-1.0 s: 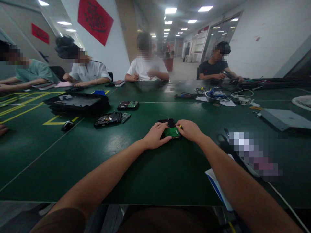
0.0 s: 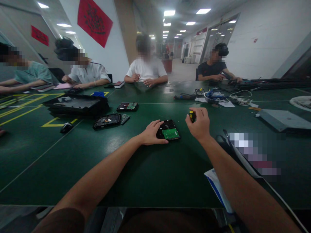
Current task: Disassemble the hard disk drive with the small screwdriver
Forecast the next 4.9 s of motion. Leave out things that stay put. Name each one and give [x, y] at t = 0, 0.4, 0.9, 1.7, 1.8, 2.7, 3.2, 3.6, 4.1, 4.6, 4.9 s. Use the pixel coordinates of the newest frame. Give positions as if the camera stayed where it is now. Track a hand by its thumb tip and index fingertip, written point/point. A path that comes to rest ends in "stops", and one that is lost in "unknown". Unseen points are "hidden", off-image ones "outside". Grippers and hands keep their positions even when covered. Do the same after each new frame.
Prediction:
small black and yellow screwdriver: [192, 116] [192, 114] [196, 110] [167, 117] [164, 122] [163, 132] [163, 133] [163, 133] [159, 120] [160, 121] [161, 122]
left hand: [167, 142]/[164, 121] [168, 143]/[163, 122] [171, 136]/[159, 126] [166, 121]/[169, 118] [166, 126]/[165, 125] [165, 148]/[164, 134] [165, 148]/[164, 135] [165, 148]/[164, 136] [168, 122]/[162, 122] [166, 125]/[160, 125] [167, 126]/[164, 126]
right hand: [189, 115]/[189, 108] [189, 115]/[190, 105] [193, 113]/[199, 99] [183, 115]/[183, 117] [182, 123]/[184, 126] [175, 131]/[175, 129] [174, 130]/[175, 128] [173, 132]/[174, 128] [173, 132]/[174, 129] [175, 131]/[177, 126] [177, 140]/[175, 128]

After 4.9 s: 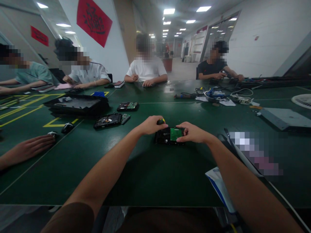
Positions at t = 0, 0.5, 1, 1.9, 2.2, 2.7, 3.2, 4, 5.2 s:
small black and yellow screwdriver: [161, 122] [161, 122] [161, 121] [166, 111] [167, 111] [167, 112] [167, 112] stops
left hand: [168, 126]/[165, 125] [168, 125]/[165, 125] [168, 125]/[165, 125] [171, 111]/[171, 101] [172, 112]/[172, 105] [171, 114]/[170, 105] [172, 114]/[170, 104] [173, 115]/[171, 105] [172, 115]/[173, 100]

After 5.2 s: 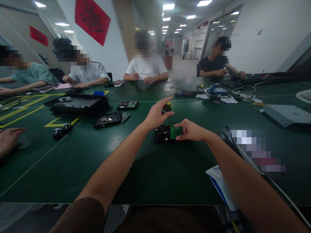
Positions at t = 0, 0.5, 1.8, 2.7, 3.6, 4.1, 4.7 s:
left hand: [172, 113]/[173, 98] [171, 112]/[176, 100] [170, 112]/[175, 100] [174, 114]/[177, 103] [174, 102]/[176, 102] [178, 102]/[177, 103] [177, 104]/[177, 105]

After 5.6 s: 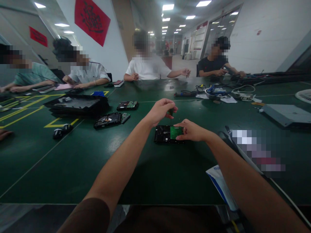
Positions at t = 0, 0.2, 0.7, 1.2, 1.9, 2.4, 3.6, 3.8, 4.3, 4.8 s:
right hand: [177, 139]/[174, 126] [177, 139]/[174, 126] [177, 139]/[174, 126] [177, 139]/[173, 126] [176, 129]/[176, 126] stops

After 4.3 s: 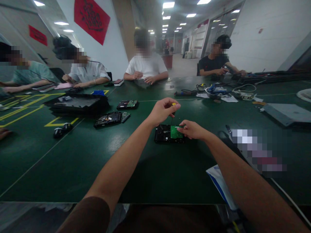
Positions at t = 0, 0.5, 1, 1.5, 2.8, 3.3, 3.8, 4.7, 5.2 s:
left hand: [180, 106]/[179, 106] [177, 104]/[180, 105] [176, 104]/[178, 106] [179, 104]/[175, 106] [173, 101]/[177, 106] [173, 101]/[177, 102] [177, 103]/[180, 102] [179, 105]/[176, 107] [177, 102]/[179, 106]
right hand: [177, 129]/[179, 127] [178, 129]/[179, 126] [178, 129]/[179, 127] [177, 129]/[179, 127] [177, 129]/[179, 127] [177, 128]/[180, 126] [176, 128]/[180, 126] [176, 129]/[179, 127] [180, 122]/[183, 126]

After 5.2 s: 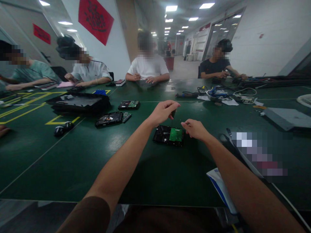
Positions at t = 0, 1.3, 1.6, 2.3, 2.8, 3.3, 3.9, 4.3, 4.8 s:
right hand: [181, 124]/[184, 128] [179, 134]/[179, 129] stops

